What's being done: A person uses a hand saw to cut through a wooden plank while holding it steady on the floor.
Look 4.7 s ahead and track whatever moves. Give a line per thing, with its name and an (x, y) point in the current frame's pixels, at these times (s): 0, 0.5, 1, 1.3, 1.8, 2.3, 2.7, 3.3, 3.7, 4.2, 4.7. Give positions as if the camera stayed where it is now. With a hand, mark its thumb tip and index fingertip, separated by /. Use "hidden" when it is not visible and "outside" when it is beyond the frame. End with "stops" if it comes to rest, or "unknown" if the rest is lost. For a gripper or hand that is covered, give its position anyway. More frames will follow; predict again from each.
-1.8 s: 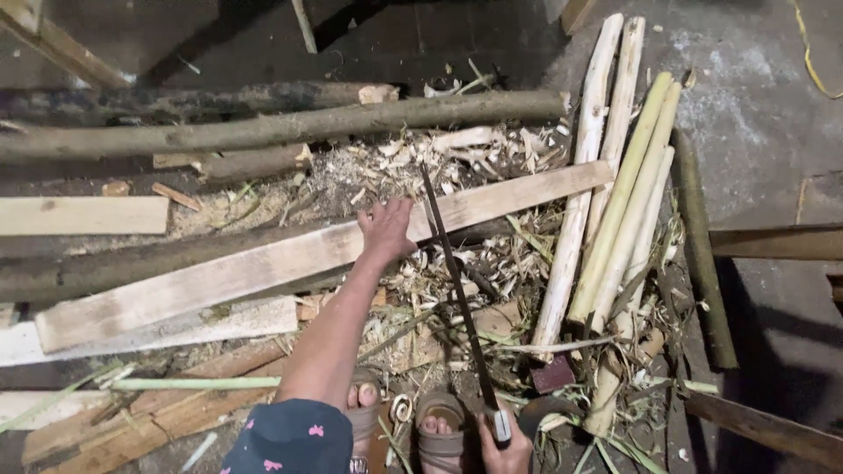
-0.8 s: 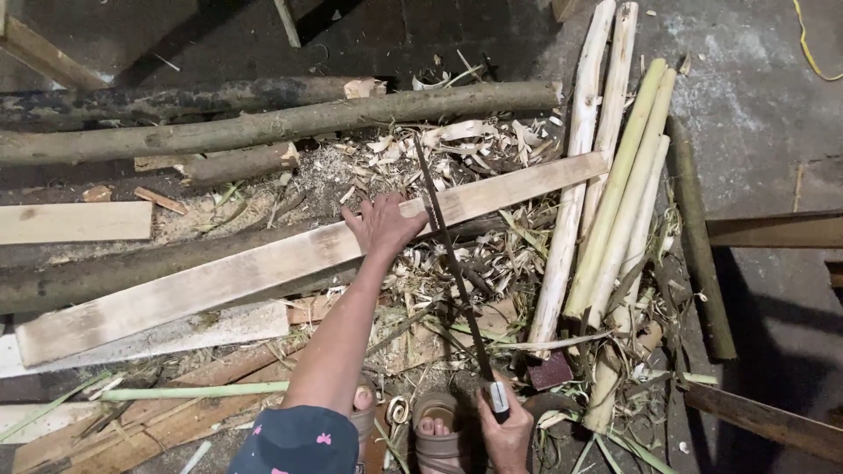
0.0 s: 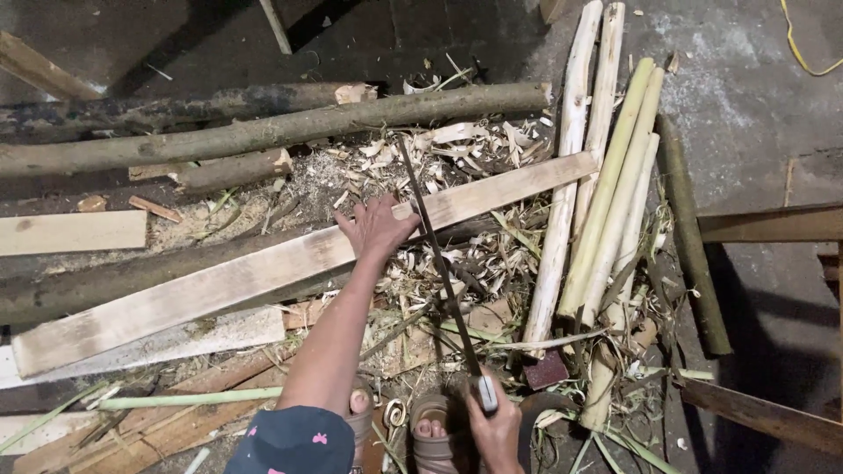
hand saw with dark blade: (443, 274) (445, 287) (450, 297) (469, 271) (456, 284) (448, 290) (448, 293) (445, 283) (441, 275) (437, 260) (434, 261)
left hand: (420, 214)/(389, 199) (419, 215)/(390, 198) (425, 218)/(390, 196) (407, 212)/(396, 200) (405, 212)/(401, 208) (402, 205)/(401, 208) (402, 207)/(401, 207) (417, 216)/(391, 197) stops
right hand: (468, 397)/(481, 373) (467, 407)/(478, 380) (469, 412)/(483, 387) (480, 410)/(496, 383) (479, 419)/(494, 391) (473, 418)/(488, 390) (473, 422)/(487, 390) (470, 410)/(483, 381) (464, 398)/(477, 371) (457, 374)/(465, 353) (456, 378)/(466, 355)

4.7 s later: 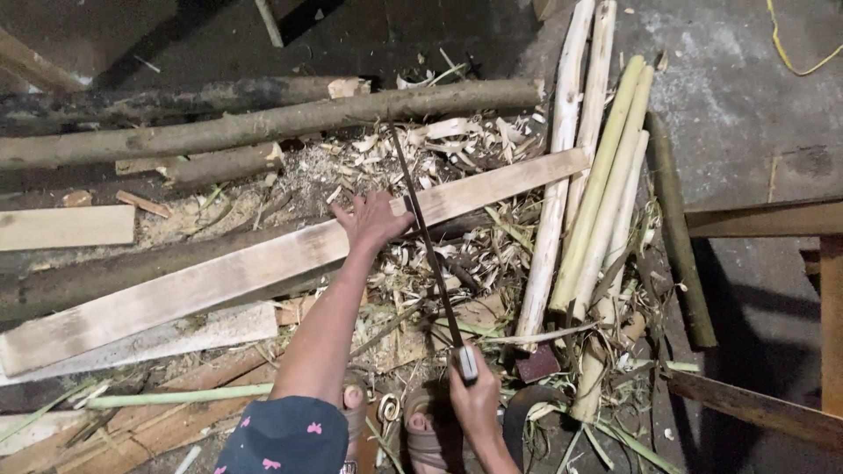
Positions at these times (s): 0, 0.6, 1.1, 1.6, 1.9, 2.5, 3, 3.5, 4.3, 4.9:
hand saw with dark blade: (429, 254) (440, 278) (439, 273) (432, 254) (441, 283) (435, 240) (431, 224) (432, 249) (433, 241) (437, 261)
right hand: (451, 370)/(461, 347) (457, 400)/(469, 375) (453, 384)/(463, 364) (452, 367)/(456, 355) (460, 398)/(472, 377) (452, 353)/(457, 339) (450, 345)/(452, 338) (454, 357)/(459, 347) (450, 356)/(455, 349) (462, 391)/(468, 368)

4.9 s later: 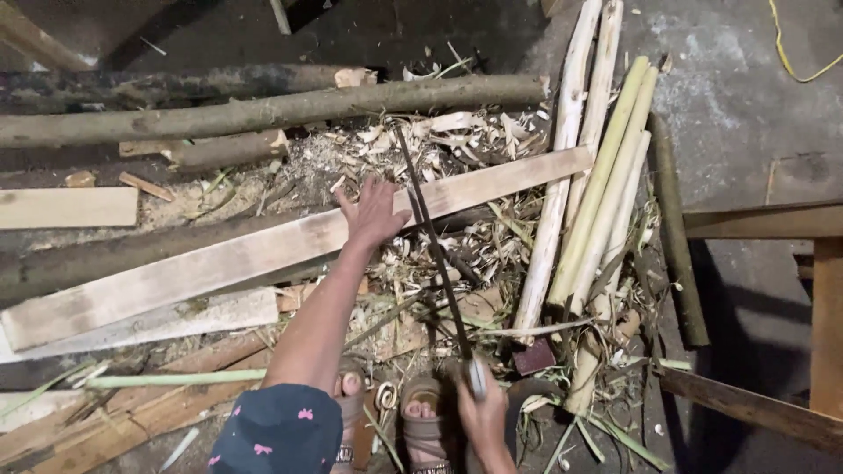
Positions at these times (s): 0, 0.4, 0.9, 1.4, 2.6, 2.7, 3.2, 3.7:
hand saw with dark blade: (439, 261) (431, 252) (451, 299) (449, 285) (446, 292) (451, 291) (441, 259) (429, 232)
left hand: (407, 212)/(393, 191) (407, 209)/(392, 186) (403, 249)/(391, 191) (393, 238)/(397, 194) (397, 240)/(393, 195) (395, 238)/(392, 195) (395, 244)/(395, 202) (404, 242)/(397, 197)
right hand: (460, 390)/(467, 368) (451, 364)/(457, 346) (467, 420)/(476, 398) (463, 399)/(473, 381) (459, 404)/(468, 390) (461, 405)/(473, 388) (454, 373)/(458, 368) (447, 350)/(451, 338)

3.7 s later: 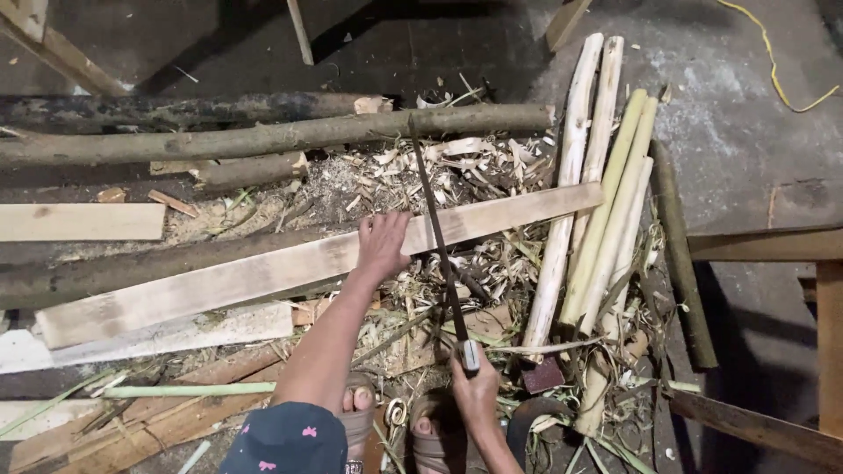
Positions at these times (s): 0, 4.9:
hand saw with dark blade: (440, 246) (559, 391)
long pale wooden plank: (324, 258) (393, 312)
left hand: (416, 255)/(410, 211) outside

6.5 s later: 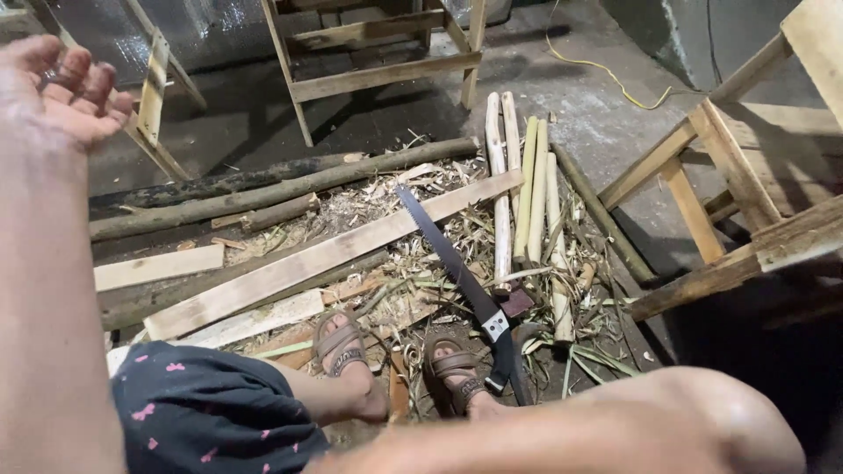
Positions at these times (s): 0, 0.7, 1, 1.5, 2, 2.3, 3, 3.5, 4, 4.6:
hand saw with dark blade: (462, 276) (495, 241) (497, 226) (490, 238) (496, 252) (488, 238) (460, 239) (454, 241) (451, 246) (456, 256)
long pale wooden plank: (342, 248) (342, 248) (396, 187) (392, 211) (391, 235) (399, 230) (386, 232) (379, 229) (376, 232) (374, 235)
left hand: (39, 46)/(54, 48) (361, 181)/(351, 170) (406, 218)/(400, 178) (392, 225)/(397, 196) (409, 249)/(398, 217) (430, 235)/(415, 213) (413, 238)/(405, 208) (424, 210)/(412, 204) (427, 209)/(411, 211) (427, 209)/(411, 212)
right hand: outside (538, 320)/(549, 314) (531, 298)/(555, 287) (530, 307)/(544, 301) (522, 320)/(522, 321) (514, 303)/(520, 295) (485, 298)/(492, 290) (477, 299)/(484, 290) (475, 306)/(481, 297) (482, 315)/(484, 305)

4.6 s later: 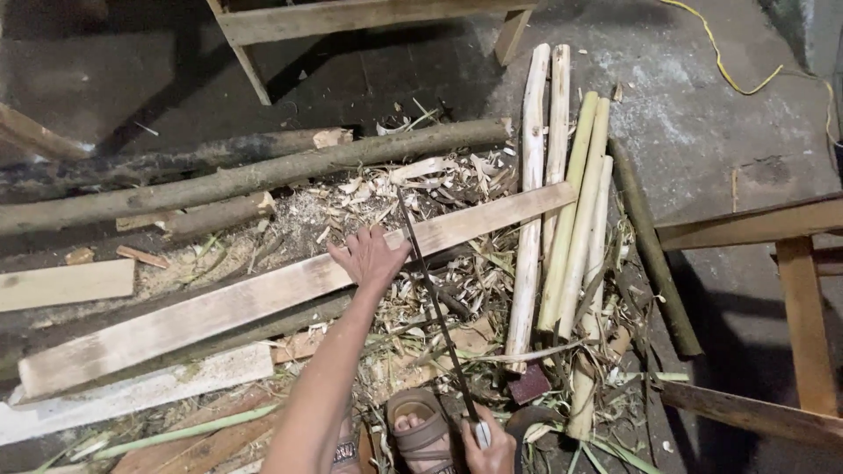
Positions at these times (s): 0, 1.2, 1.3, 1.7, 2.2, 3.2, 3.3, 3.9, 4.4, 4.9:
hand saw with dark blade: (440, 320) (441, 303) (438, 304) (442, 311) (437, 305) (432, 276) (431, 276) (449, 318) (452, 322) (447, 310)
left hand: (404, 238)/(379, 232) (405, 233)/(380, 231) (402, 234)/(382, 235) (405, 235)/(379, 228) (406, 235)/(383, 240) (405, 233)/(379, 231) (405, 234)/(378, 231) (417, 259)/(388, 230) (412, 265)/(393, 225) (387, 267)/(393, 236)
right hand: (465, 428)/(471, 407) (465, 413)/(473, 398) (465, 415)/(472, 399) (466, 421)/(474, 400) (460, 414)/(467, 397) (457, 381)/(467, 364) (456, 383)/(460, 369) (473, 430)/(477, 416) (477, 435)/(483, 417) (471, 413)/(478, 410)

